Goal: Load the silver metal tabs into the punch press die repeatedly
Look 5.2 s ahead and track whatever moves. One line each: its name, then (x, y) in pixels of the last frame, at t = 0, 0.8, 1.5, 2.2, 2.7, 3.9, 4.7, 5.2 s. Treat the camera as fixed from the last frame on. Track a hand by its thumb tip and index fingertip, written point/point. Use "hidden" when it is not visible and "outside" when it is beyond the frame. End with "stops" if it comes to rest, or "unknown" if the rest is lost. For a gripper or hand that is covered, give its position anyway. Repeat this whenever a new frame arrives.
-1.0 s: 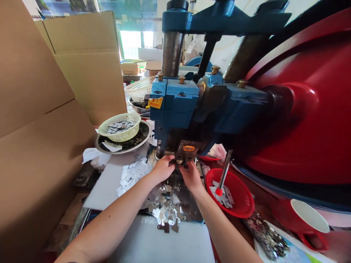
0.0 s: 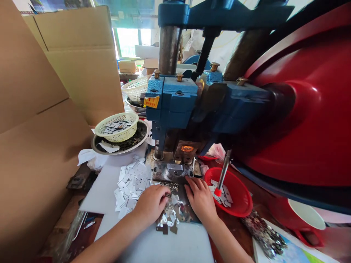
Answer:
rectangular silver metal tab: (175, 167) (172, 167) (175, 165) (209, 186) hidden hidden hidden hidden
rectangular silver metal tab: hidden hidden hidden hidden hidden (148, 179) (160, 187) (160, 186)
left hand: (165, 197)/(170, 194) (165, 172)/(167, 170) (170, 164)/(171, 162) (155, 172)/(158, 172) (162, 233)/(165, 228) (147, 176)/(149, 172) (154, 185)/(157, 179) (157, 184)/(157, 181)
right hand: (186, 184)/(184, 178) (176, 171)/(174, 167) (178, 173)/(176, 167) (221, 188)/(206, 179) (222, 188)/(207, 178) (181, 189)/(178, 190) (180, 188)/(177, 189) (182, 178)/(178, 179)

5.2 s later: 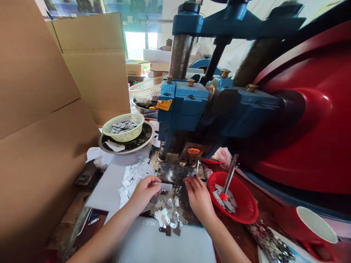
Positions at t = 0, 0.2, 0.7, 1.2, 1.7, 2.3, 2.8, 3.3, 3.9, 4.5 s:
rectangular silver metal tab: (164, 187) (172, 183) (178, 166) stops
left hand: (162, 185)/(162, 182) (168, 180)/(167, 177) (176, 167)/(177, 164) (172, 168)/(174, 162) (176, 201)/(176, 198) (172, 194)/(177, 194) (171, 196)/(176, 195) (169, 185)/(175, 185) (174, 166)/(177, 166) (175, 166)/(176, 164)
right hand: (186, 181)/(182, 181) (182, 168)/(180, 169) (185, 168)/(185, 167) (190, 172)/(189, 168) (196, 187)/(192, 185) (191, 185)/(189, 180) (195, 186)/(191, 185) (184, 168)/(182, 170) (185, 175)/(182, 168) (183, 175)/(181, 169)

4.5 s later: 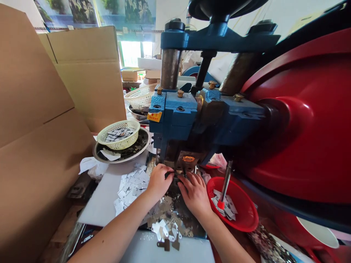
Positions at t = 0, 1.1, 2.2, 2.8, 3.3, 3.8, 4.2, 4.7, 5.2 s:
rectangular silver metal tab: (175, 175) (173, 174) (175, 175) (176, 175) (217, 195) hidden hidden hidden hidden
left hand: (171, 173)/(173, 171) (168, 176)/(169, 175) (172, 173)/(173, 172) (171, 173)/(174, 170) (153, 187)/(156, 184) (137, 194)/(140, 190) (148, 196)/(153, 189) (151, 202)/(152, 197) (157, 202)/(154, 203)
right hand: (180, 183)/(178, 177) (180, 175)/(178, 175) (180, 184)/(178, 177) (178, 183)/(176, 176) (230, 208)/(213, 201) (212, 193)/(205, 186) (189, 175)/(189, 178) (185, 201)/(181, 199) (181, 196)/(180, 198)

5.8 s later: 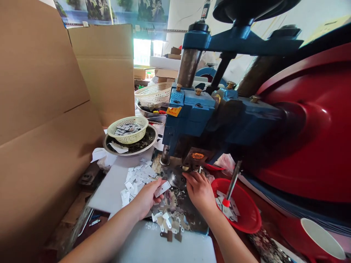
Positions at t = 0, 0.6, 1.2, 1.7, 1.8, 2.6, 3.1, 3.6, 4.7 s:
rectangular silver metal tab: (162, 189) (171, 188) (176, 191) (182, 171) stops
left hand: (161, 177)/(167, 182) (165, 172)/(177, 181) (178, 189)/(180, 186) (178, 171)/(182, 168) (177, 170)/(182, 167) (171, 179)/(174, 179) (167, 201)/(167, 195) (167, 202)/(165, 199) (179, 171)/(182, 171)
right hand: (189, 180)/(183, 174) (183, 184)/(180, 176) (186, 191)/(182, 190) (188, 172)/(186, 170) (187, 172)/(186, 170) (195, 183)/(191, 181) (196, 191)/(192, 186) (190, 176)/(187, 176) (192, 179)/(186, 173)

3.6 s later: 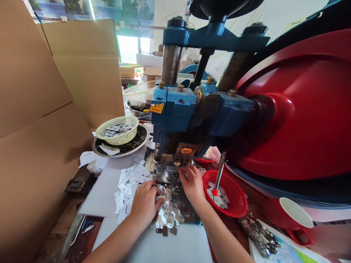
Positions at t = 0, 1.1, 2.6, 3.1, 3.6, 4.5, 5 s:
rectangular silver metal tab: (173, 169) (175, 169) (211, 185) hidden hidden hidden hidden
rectangular silver metal tab: hidden hidden hidden (149, 191) (163, 192) (164, 189) (168, 190)
left hand: (162, 199)/(159, 196) (171, 167)/(174, 167) (141, 178)/(144, 176) (146, 192)/(146, 190) (157, 185)/(159, 184) (156, 184)/(158, 181) (162, 192)/(165, 183)
right hand: (182, 171)/(179, 171) (184, 174)/(178, 169) (214, 194)/(208, 190) (182, 167)/(183, 169) (182, 192)/(179, 192) (178, 181)/(176, 172) (175, 195)/(171, 193)

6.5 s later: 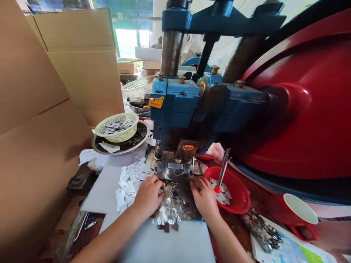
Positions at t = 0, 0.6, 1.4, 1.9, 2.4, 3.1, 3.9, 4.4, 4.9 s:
left hand: (164, 193)/(164, 189) (160, 193)/(162, 187) (159, 188)/(162, 183) (156, 181)/(160, 179) (159, 177)/(161, 174) (171, 162)/(173, 162) (170, 164)/(172, 162) (168, 162)/(169, 159) (147, 180)/(149, 177)
right hand: (193, 181)/(189, 179) (186, 182)/(184, 174) (191, 184)/(189, 179) (190, 183)/(188, 181) (182, 165)/(180, 166) (180, 170)/(178, 165) (179, 171)/(177, 166) (184, 171)/(181, 167) unknown

